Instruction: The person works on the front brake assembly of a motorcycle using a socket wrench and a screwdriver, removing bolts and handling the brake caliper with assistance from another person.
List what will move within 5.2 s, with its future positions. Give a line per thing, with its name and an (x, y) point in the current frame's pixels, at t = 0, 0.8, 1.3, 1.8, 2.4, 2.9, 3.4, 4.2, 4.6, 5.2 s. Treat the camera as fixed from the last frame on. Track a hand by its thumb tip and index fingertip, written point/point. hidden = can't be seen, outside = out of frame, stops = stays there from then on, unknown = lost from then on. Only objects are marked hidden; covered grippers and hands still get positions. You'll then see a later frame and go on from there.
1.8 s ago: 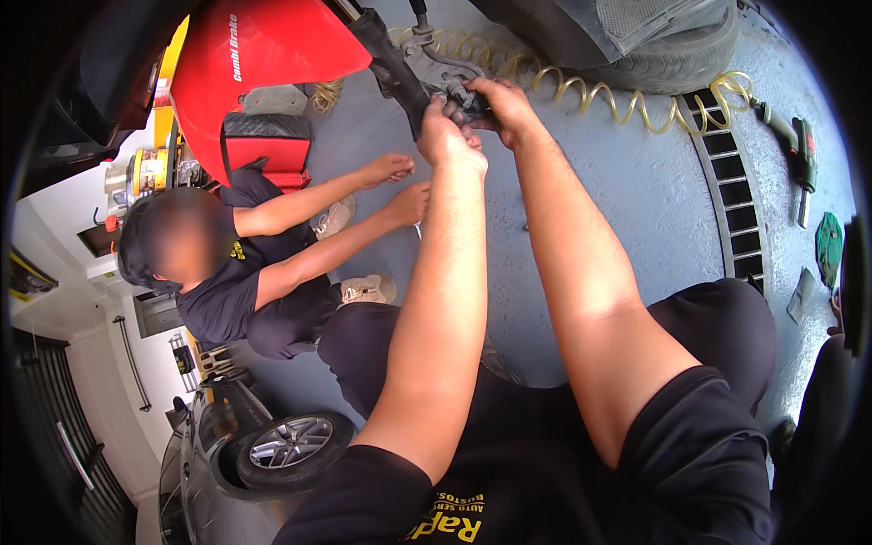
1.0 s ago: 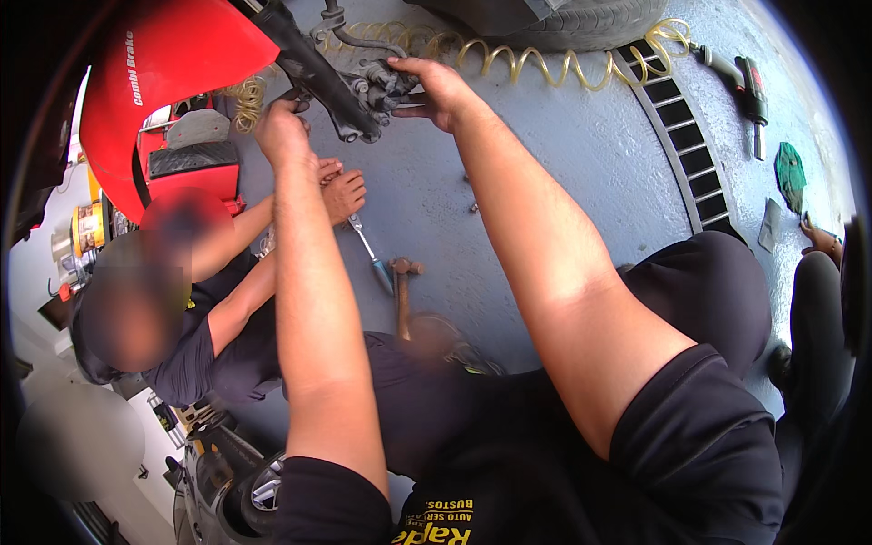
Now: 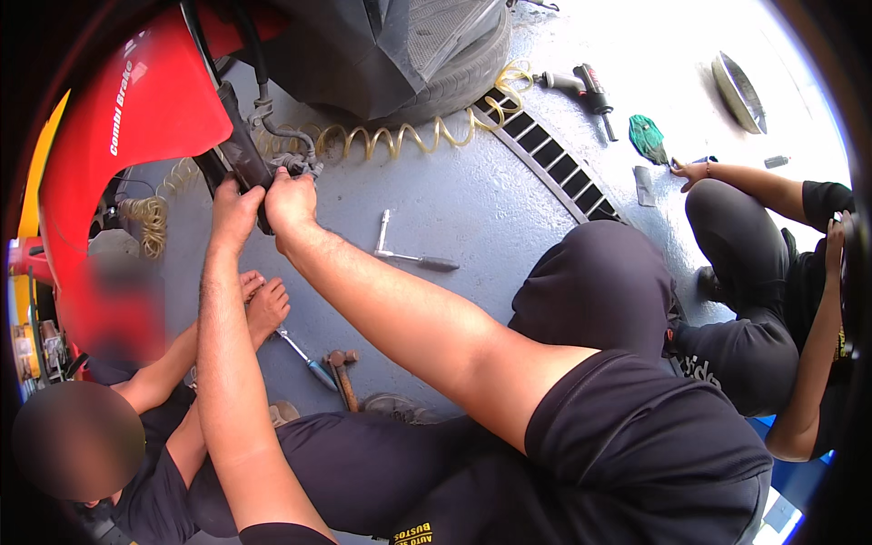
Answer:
hex bit socket: hidden hidden hidden hidden (318, 258) (315, 207) (304, 213) (302, 218) (303, 212) (306, 204)
left hand: (259, 186)/(259, 173) (260, 188)/(263, 183) (267, 187)/(269, 183) (258, 215)/(257, 198) (315, 262)/(294, 243) (292, 209)/(289, 209) (280, 221)/(274, 212) (284, 220)/(277, 211) (285, 217)/(280, 208) (288, 212)/(285, 202)
right hand: (281, 168)/(285, 183) (278, 160)/(274, 179) (285, 163)/(283, 179) (316, 167)/(312, 183) (310, 253)/(309, 251) (319, 203)/(320, 198) (296, 215)/(300, 209) (302, 202)/(301, 207) stops

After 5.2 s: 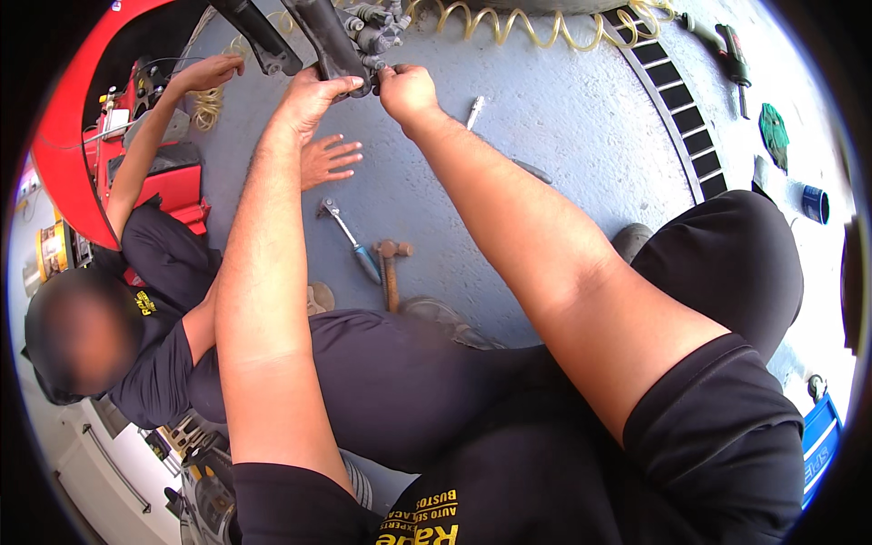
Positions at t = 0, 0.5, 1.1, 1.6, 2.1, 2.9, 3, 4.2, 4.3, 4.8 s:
ratchet wrench with blue and grey handle: (352, 241) (352, 241) (352, 241) (352, 241) (352, 241) (352, 241) (352, 241) (430, 157) (422, 159) (377, 148)
hex bit socket: (381, 76) (377, 77) (373, 79) (357, 90) (349, 101) (491, 106) (489, 140) (396, 98) (390, 95) (386, 87)
left hand: (356, 81)/(356, 71) (356, 84)/(351, 75) (343, 93)/(342, 79) (338, 94)/(336, 81) (326, 107)/(323, 87) (358, 83)/(353, 72) (363, 89)/(355, 72) (366, 113)/(358, 130) (368, 108)/(366, 123) (371, 84)/(381, 84)
right hand: (374, 74)/(379, 79) (373, 77)/(384, 81) (368, 77)/(369, 86) (358, 81)/(352, 91) (351, 84)/(348, 95) (473, 117)/(488, 112) (479, 151)/(496, 137) (399, 104)/(417, 110) (394, 102)/(411, 108) (388, 80)/(395, 96)

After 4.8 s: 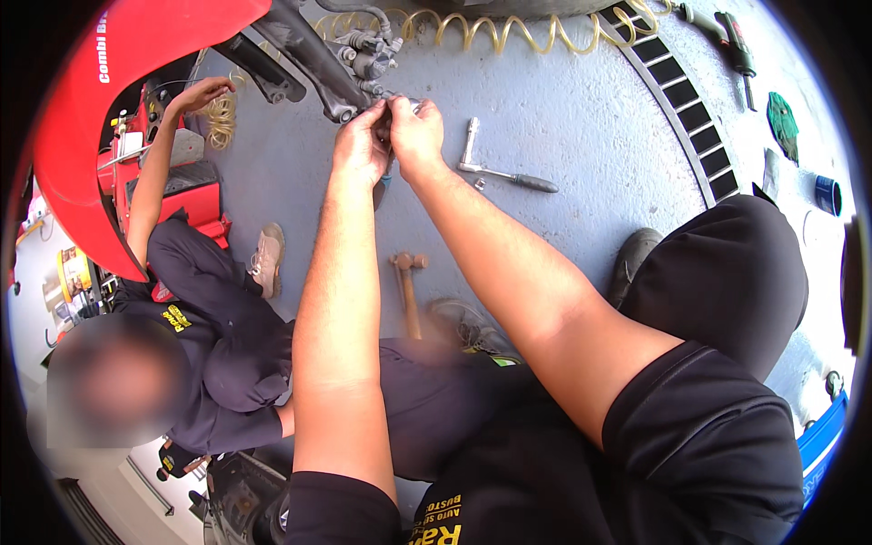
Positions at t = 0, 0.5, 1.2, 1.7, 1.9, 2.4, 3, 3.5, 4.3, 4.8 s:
ratchet wrench with blue and grey handle: (390, 161) (402, 156) (400, 148) (411, 135) (409, 138) (407, 141) (407, 142) (416, 140) (406, 157) (408, 160)
hex bit socket: (394, 101) (401, 96) (396, 91) (408, 85) (406, 86) (403, 88) (403, 87) hidden hidden hidden
left hand: (378, 99)/(388, 98) (390, 94)/(395, 97) (393, 85)/(394, 88) (400, 80)/(395, 85) (398, 79)/(397, 84) (398, 79)/(396, 82) (400, 81)/(404, 83) (400, 79)/(408, 80) (387, 80)/(402, 81) (399, 86)/(401, 84)
right hand: (395, 95)/(403, 109) (401, 102)/(418, 102) (398, 96)/(393, 99) (427, 101)/(429, 104) (418, 101)/(427, 114) (415, 92)/(424, 108) (406, 77)/(423, 95) (406, 75)/(437, 76) (395, 76)/(429, 77) (398, 74)/(432, 80)

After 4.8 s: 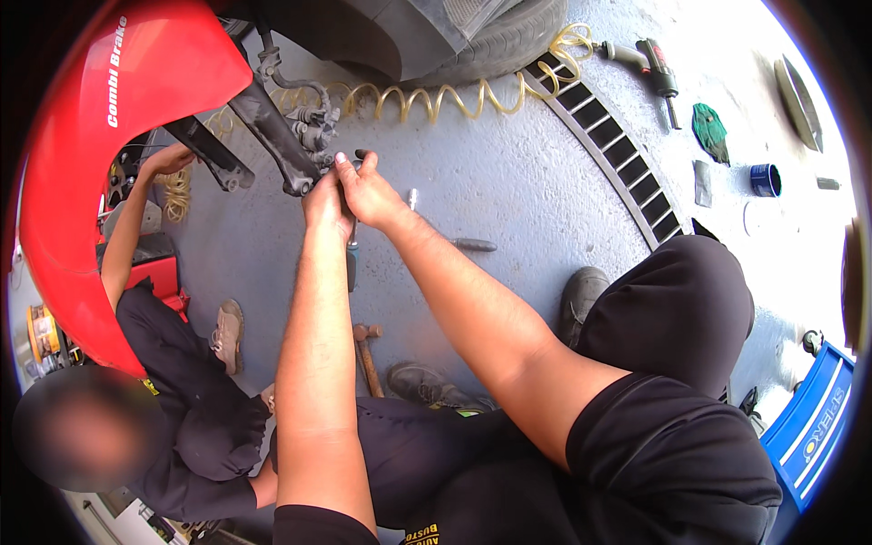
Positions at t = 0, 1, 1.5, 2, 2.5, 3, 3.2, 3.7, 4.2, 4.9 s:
ratchet wrench with blue and grey handle: (353, 237) (351, 237) (343, 246) (332, 236) (324, 254) (338, 250) (342, 248) (345, 242) (350, 234) (364, 227)
hex bit socket: hidden hidden (339, 173) (336, 176) (332, 180) (333, 183) (335, 184) (340, 183) (353, 187) (366, 170)
left hand: (340, 166)/(342, 164) (335, 160)/(344, 160) (325, 175)/(337, 174) (318, 185)/(322, 185) (310, 186)/(303, 178) (304, 187)/(303, 184) (301, 207)/(300, 198) (355, 276)/(347, 267) (300, 212)/(296, 196) (327, 162)/(334, 150)
right hand: (339, 156)/(369, 159) (337, 157)/(369, 161) (329, 168)/(360, 171) (334, 173)/(347, 188) (328, 181)/(348, 188) (322, 184)/(349, 186) (325, 182)/(348, 186) (334, 182)/(341, 188) (337, 227)/(332, 248) (343, 245)/(337, 256)

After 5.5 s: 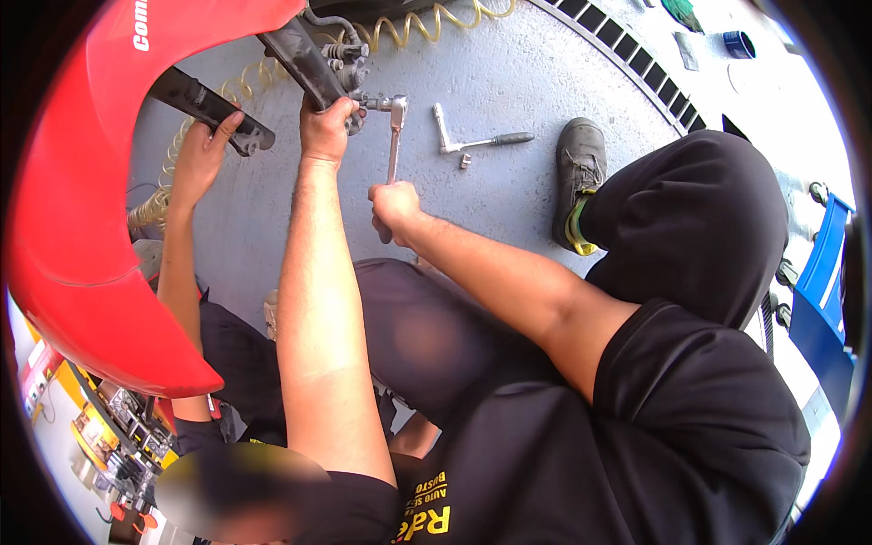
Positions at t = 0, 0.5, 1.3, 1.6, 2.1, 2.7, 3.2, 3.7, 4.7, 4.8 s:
ratchet wrench with blue and grey handle: (392, 163) (390, 169) (395, 174) (407, 157) (414, 171) (385, 146) (382, 152) (393, 139) (378, 161) (381, 166)
hex bit socket: (379, 104) (379, 107) (370, 115) (372, 113) (397, 109) (363, 80) stops
left hand: (352, 101)/(350, 86) (350, 99)/(349, 89) (342, 117)/(345, 105) (346, 115)/(345, 103) (339, 119)/(333, 98) (337, 94)/(334, 64) (336, 93)/(321, 65) (339, 92)/(320, 81) (342, 98)/(335, 77) (343, 98)/(336, 77)
right hand: (372, 193)/(375, 200) (366, 201)/(370, 208) (377, 120)/(382, 128) (374, 121)/(388, 121) (399, 103)/(410, 112) (351, 75)/(372, 92) (348, 73)/(376, 82) (365, 83)/(375, 73) (359, 87)/(381, 84) (359, 84)/(378, 87)

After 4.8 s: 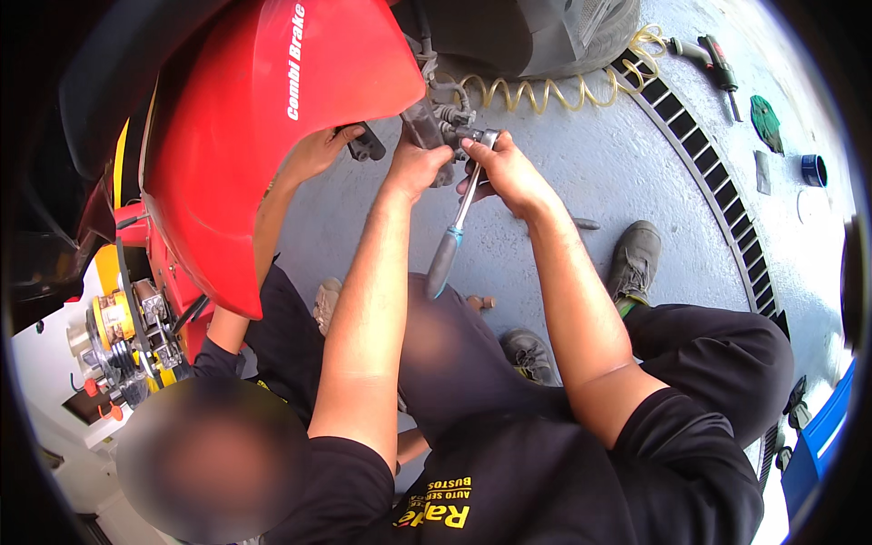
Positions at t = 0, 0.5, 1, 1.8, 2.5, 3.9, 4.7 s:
ratchet wrench with blue and grey handle: (462, 215) (493, 172) (458, 209) (473, 202) (465, 212) (468, 207) (459, 214)
right hand: (465, 143)/(480, 148) (468, 147)/(494, 137) (463, 138)/(478, 147) (466, 135)/(485, 146) (465, 131)/(479, 150) (462, 131)/(490, 148) (462, 125)/(486, 145)

